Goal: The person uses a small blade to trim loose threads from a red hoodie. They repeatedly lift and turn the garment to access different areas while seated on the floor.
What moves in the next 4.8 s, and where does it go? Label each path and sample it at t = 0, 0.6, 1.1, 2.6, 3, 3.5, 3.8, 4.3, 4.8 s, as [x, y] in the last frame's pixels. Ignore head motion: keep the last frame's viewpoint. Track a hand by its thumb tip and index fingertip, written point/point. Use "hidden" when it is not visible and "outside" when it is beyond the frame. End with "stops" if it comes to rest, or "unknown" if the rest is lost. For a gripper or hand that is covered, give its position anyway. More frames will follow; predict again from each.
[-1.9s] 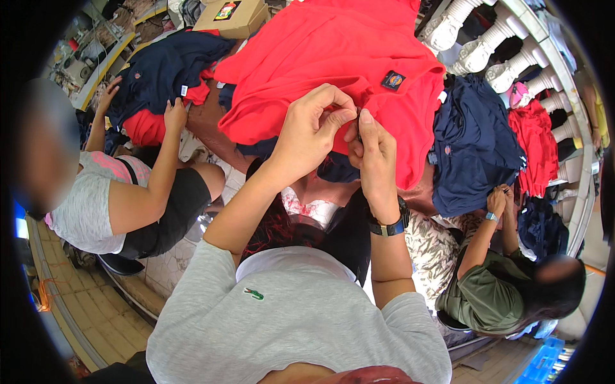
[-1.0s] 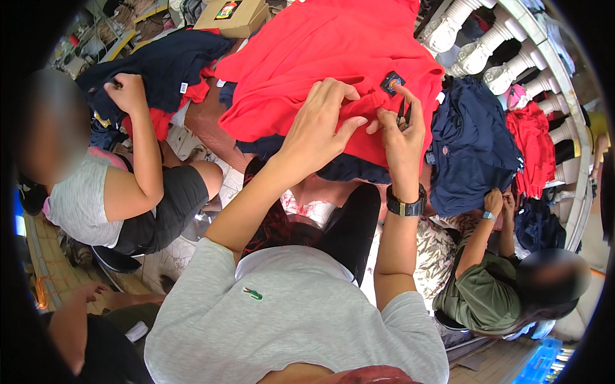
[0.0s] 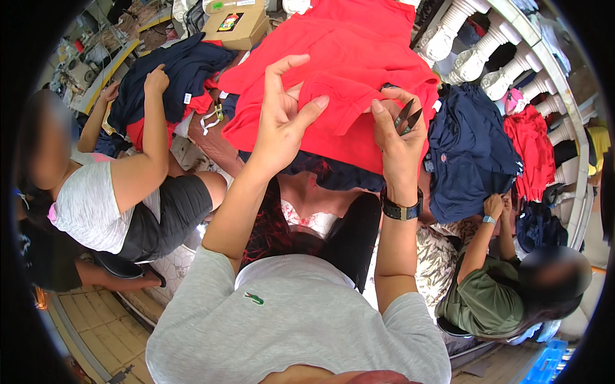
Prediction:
small thread snips: [406, 119] [382, 127] [384, 133] [350, 142] [350, 140] [371, 132] [378, 138] [353, 139] [351, 134]
left hand: [326, 101]/[322, 71] [336, 113]/[352, 98] [337, 118]/[345, 113] [347, 115]/[347, 121] [345, 115]/[346, 120] [343, 112]/[347, 115] [346, 112]/[350, 116] [350, 112]/[352, 121] [346, 114]/[346, 120]
right hand: [373, 106]/[385, 93] [353, 119]/[375, 99] [363, 123]/[379, 108] [363, 132]/[340, 147] [361, 130]/[341, 145] [358, 121]/[359, 118] [365, 120]/[367, 121] [364, 133]/[342, 144] [359, 127]/[340, 142]

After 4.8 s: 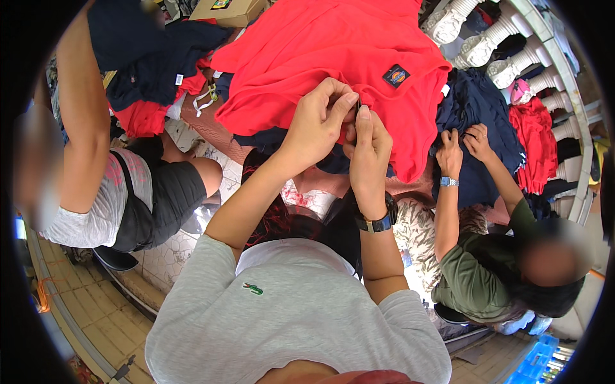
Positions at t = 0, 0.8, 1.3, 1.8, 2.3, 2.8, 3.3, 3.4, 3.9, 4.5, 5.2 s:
small thread snips: [357, 117] [355, 125] [358, 132] [364, 136] [382, 114] [375, 118] [359, 127] [359, 127] [361, 129] [364, 132] [385, 116]
left hand: [352, 95]/[352, 102] [350, 101]/[347, 102] [353, 104]/[350, 104] [352, 108]/[352, 107] [346, 96]/[350, 97] [350, 96]/[348, 92] [350, 98]/[351, 102] [350, 99]/[351, 103] [351, 104]/[348, 104] [353, 105]/[351, 104] [347, 99]/[348, 97]
right hand: [366, 109]/[345, 125] [363, 107]/[344, 118] [365, 108]/[349, 122] [368, 108]/[355, 125] [362, 107]/[367, 94] [358, 108]/[364, 96] [370, 112]/[346, 129] [370, 113]/[346, 129] [367, 110]/[348, 126] [369, 107]/[356, 127] [361, 111]/[367, 97]

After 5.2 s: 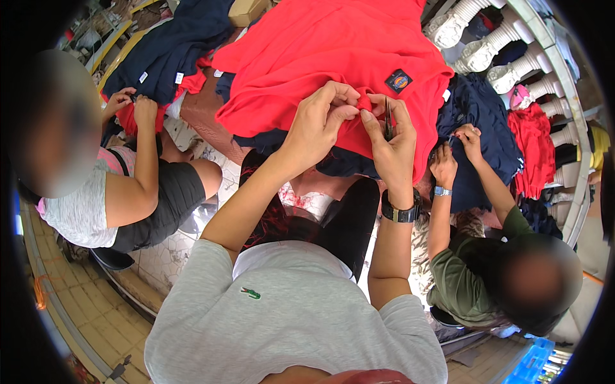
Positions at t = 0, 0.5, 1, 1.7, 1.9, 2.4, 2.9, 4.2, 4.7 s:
red shirt with logo patch: [336, 64] [339, 65] [338, 67] [344, 66] [344, 66] [339, 56] [343, 50] [340, 59] [337, 60]
small thread snips: [387, 121] [393, 122] [400, 140] [403, 126] [408, 130] [406, 95] [413, 94] [355, 125] [362, 125]
left hand: [350, 103]/[351, 100] [327, 176]/[344, 177] [340, 134]/[341, 104] [328, 103]/[338, 56] [323, 100]/[331, 50] [347, 97]/[342, 72] [343, 70]/[344, 69] [353, 87]/[355, 96] [354, 106]/[354, 107]
right hand: [364, 115]/[370, 101] [371, 119]/[376, 111] [374, 131]/[385, 129] [362, 110]/[381, 105] [370, 111]/[390, 99] [370, 79]/[374, 60] [378, 82]/[381, 76] [370, 109]/[342, 129] [375, 109]/[358, 138]

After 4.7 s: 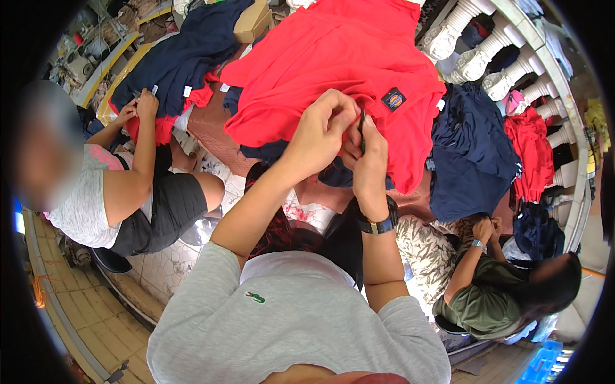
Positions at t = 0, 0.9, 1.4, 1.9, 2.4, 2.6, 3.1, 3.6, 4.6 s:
red shirt with logo patch: [338, 75] [345, 84] [341, 83] [347, 94] [347, 79] [347, 74] [333, 77] [346, 82] [352, 85]
small thread snips: [362, 134] [419, 139] [390, 170] [450, 107] [487, 70] [495, 66] [444, 30] [476, 4] [420, 86]
left hand: [354, 116]/[354, 118] [339, 116]/[338, 77] [314, 171]/[328, 122] [286, 102]/[286, 38] outside outside outside [305, 61]/[306, 44] [372, 52]/[371, 53]
right hand: [373, 119]/[358, 146] [393, 125]/[398, 97] [356, 167]/[359, 147] [445, 106]/[450, 91] [472, 60]/[469, 60] [481, 52]/[478, 53] [421, 16]/[422, 15] outside [383, 78]/[388, 70]

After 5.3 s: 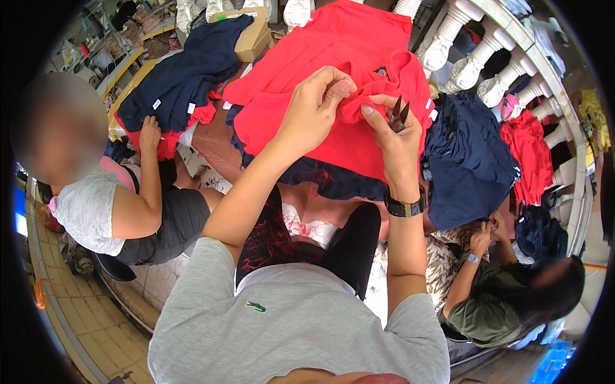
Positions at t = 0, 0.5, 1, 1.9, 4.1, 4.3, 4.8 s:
small thread snips: [398, 116] [396, 117] [395, 117] [395, 120] [388, 132] [394, 134] [393, 134]
left hand: [352, 83]/[348, 89] [349, 86]/[343, 91] [350, 89]/[341, 95] [342, 94]/[336, 98] [324, 100]/[322, 107] [316, 101]/[317, 109] [340, 115]/[333, 118]
right hand: [365, 111]/[370, 102] [362, 111]/[367, 102] [360, 111]/[366, 102] [361, 114]/[367, 107] [354, 123]/[360, 115] [361, 123]/[368, 116] [360, 124]/[367, 116]

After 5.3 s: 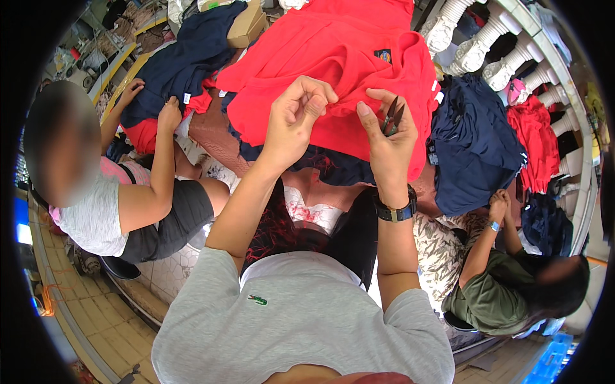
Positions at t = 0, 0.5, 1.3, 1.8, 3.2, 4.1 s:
red shirt with logo patch: [336, 84] [334, 85] [335, 84] [335, 85] [317, 85] [341, 75]
small thread snips: [392, 118] [399, 120] [398, 116] [352, 145] hidden hidden
left hand: [327, 95]/[325, 103] [316, 99]/[312, 111] [337, 101]/[331, 104] [335, 106]/[333, 110] [245, 107]/[234, 86] [268, 39]/[266, 17]
right hand: [359, 105]/[369, 97] [369, 105]/[379, 99] [363, 100]/[375, 93] [361, 130]/[336, 143] [359, 102]/[386, 93] outside

